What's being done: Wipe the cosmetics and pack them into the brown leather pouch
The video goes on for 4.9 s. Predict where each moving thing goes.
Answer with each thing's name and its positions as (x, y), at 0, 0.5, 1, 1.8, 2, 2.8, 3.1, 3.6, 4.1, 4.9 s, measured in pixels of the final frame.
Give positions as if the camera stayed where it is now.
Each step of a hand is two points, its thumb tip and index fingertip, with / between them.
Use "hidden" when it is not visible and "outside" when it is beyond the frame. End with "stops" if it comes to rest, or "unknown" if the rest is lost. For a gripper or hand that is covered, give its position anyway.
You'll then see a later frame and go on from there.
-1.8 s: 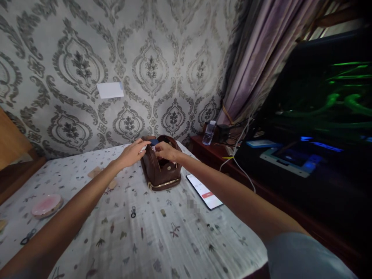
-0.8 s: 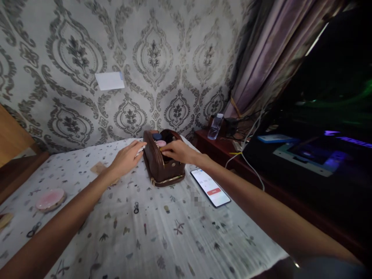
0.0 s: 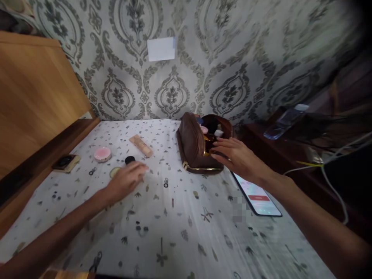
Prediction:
small jar with dark green lid: (115, 172) (130, 177) (149, 184) (158, 183) (158, 184) (143, 184) (138, 184) (141, 186) (139, 184) (136, 185)
crumpled white wipe: (144, 155) (122, 169) (140, 177) (145, 192) (146, 178) (135, 185) (130, 182) (133, 184) (125, 194) hidden
left hand: (142, 172)/(149, 169) (124, 174)/(125, 167) (147, 173)/(150, 176) (152, 174)/(151, 184) (151, 176)/(152, 178) (135, 191)/(140, 186) (132, 187)/(133, 175) (132, 191)/(138, 181) (132, 188)/(132, 196) (157, 161)/(163, 157)
right hand: (211, 153)/(209, 153) (176, 179)/(171, 181) (143, 189)/(141, 182) (154, 188)/(158, 174) (152, 189)/(155, 178) (136, 189)/(134, 179) (135, 191)/(133, 180) (132, 192)/(134, 179) (133, 192)/(137, 179) (178, 163)/(172, 156)

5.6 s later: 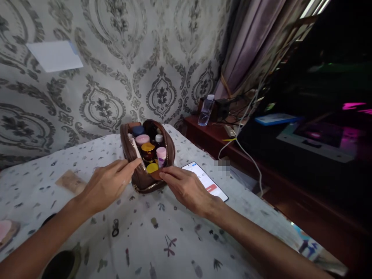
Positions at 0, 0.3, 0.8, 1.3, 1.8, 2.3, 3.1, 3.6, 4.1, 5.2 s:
small jar with dark green lid: (61, 265) (61, 265) (61, 265) (61, 265) (89, 263) (122, 219) (160, 174) (166, 186) (164, 194) (164, 193)
crumpled white wipe: hidden hidden outside (24, 246) (64, 272) (107, 216) (134, 191) (146, 181) (130, 133) (128, 135)
left hand: (130, 172)/(140, 160) (132, 172)/(142, 158) outside (28, 232)/(45, 227) (74, 264)/(90, 255) (113, 216)/(114, 214) (143, 176)/(149, 167) (139, 183)/(150, 175) (137, 133)/(130, 135) (126, 143)/(125, 144)
right hand: (168, 177)/(157, 179) (168, 177)/(158, 177) (156, 179)/(152, 166) (153, 183)/(152, 171) outside/(79, 237) (90, 273)/(112, 196) (158, 190)/(153, 155) (167, 196)/(158, 171) (169, 201)/(161, 172) (168, 200)/(160, 171)

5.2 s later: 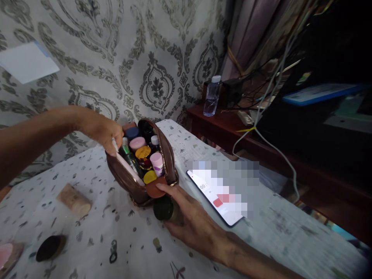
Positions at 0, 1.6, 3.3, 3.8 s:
small jar with dark green lid: (165, 208) (135, 151) (141, 171) (141, 171)
crumpled white wipe: (115, 144) hidden (110, 151) outside
right hand: (169, 219)/(156, 185) (131, 164)/(128, 145) (157, 165)/(152, 166) (147, 168)/(146, 165)

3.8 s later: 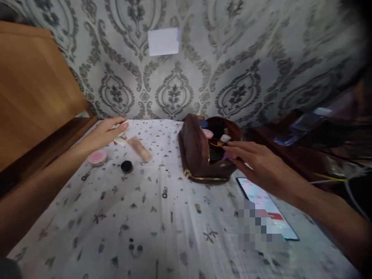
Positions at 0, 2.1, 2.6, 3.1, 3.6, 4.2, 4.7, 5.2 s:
black compact in gold packaging: hidden hidden (139, 201) (137, 198) (142, 181) (141, 177) (147, 173) (130, 187)
crumpled white wipe: (120, 139) (87, 178) (140, 197) (139, 182) (137, 169) (128, 167) (133, 170) (128, 164)
left hand: (131, 124)/(131, 126) (92, 182)/(98, 176) (138, 190)/(149, 177) (142, 173)/(149, 169) (141, 170)/(142, 166) (134, 168)/(137, 169) (140, 174)/(143, 166) (124, 164)/(142, 168)
right hand: (230, 154)/(222, 152) (123, 209)/(120, 200) (141, 183)/(137, 189) (140, 199)/(138, 183) (152, 188)/(150, 172) (143, 188)/(148, 178) (149, 186)/(155, 178) (140, 194)/(136, 194)

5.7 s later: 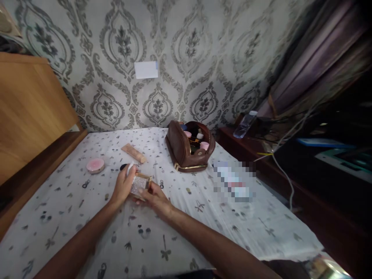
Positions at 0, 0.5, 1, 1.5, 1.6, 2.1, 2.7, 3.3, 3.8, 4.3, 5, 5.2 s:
black compact in gold packaging: (140, 185) (150, 173) (152, 175) (143, 181) (150, 175) (179, 164) (201, 134) (200, 140) (198, 140) (201, 142) (201, 130) (201, 122)
crumpled white wipe: (131, 169) (137, 172) (148, 185) (133, 174) (135, 174) (169, 168) (199, 130) (198, 136) (197, 135) (200, 138) (199, 123) (197, 116)
left hand: (136, 165)/(136, 172) (146, 173)/(146, 169) (149, 185)/(153, 175) (140, 167)/(142, 167) (144, 171)/(144, 164) (176, 173)/(178, 155) (203, 137)/(196, 128) (198, 147)/(196, 135) (193, 143)/(197, 136) (200, 149)/(197, 136) (203, 137)/(202, 124) (204, 130)/(201, 115)
right hand: (138, 188)/(136, 181) (150, 174)/(148, 172) (154, 165)/(150, 172) (150, 175)/(143, 176) (158, 169)/(150, 174) (189, 156)/(178, 163) (206, 149)/(201, 143) (210, 150)/(204, 144) (210, 151)/(204, 145) (211, 151)/(204, 145) (218, 144)/(213, 140) (217, 146)/(212, 142)

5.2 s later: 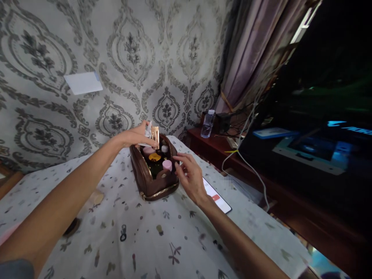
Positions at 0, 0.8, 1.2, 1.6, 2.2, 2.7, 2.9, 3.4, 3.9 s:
black compact in gold packaging: (154, 137) (151, 134) (146, 139) (145, 142) (144, 138) (145, 137) (145, 138) (152, 150) (141, 142)
crumpled white wipe: (148, 130) (148, 129) (144, 134) (146, 137) (136, 133) (128, 130) stops
left hand: (158, 146)/(154, 128) (153, 144)/(152, 127) (143, 146)/(146, 132) (142, 143)/(147, 134) unknown
right hand: (176, 163)/(171, 159) (179, 166)/(171, 162) (177, 166)/(169, 163) (178, 166)/(169, 163) (143, 143)/(142, 141) (144, 140)/(144, 136) (150, 136)/(149, 131) (159, 145)/(153, 141) (141, 145)/(140, 140)

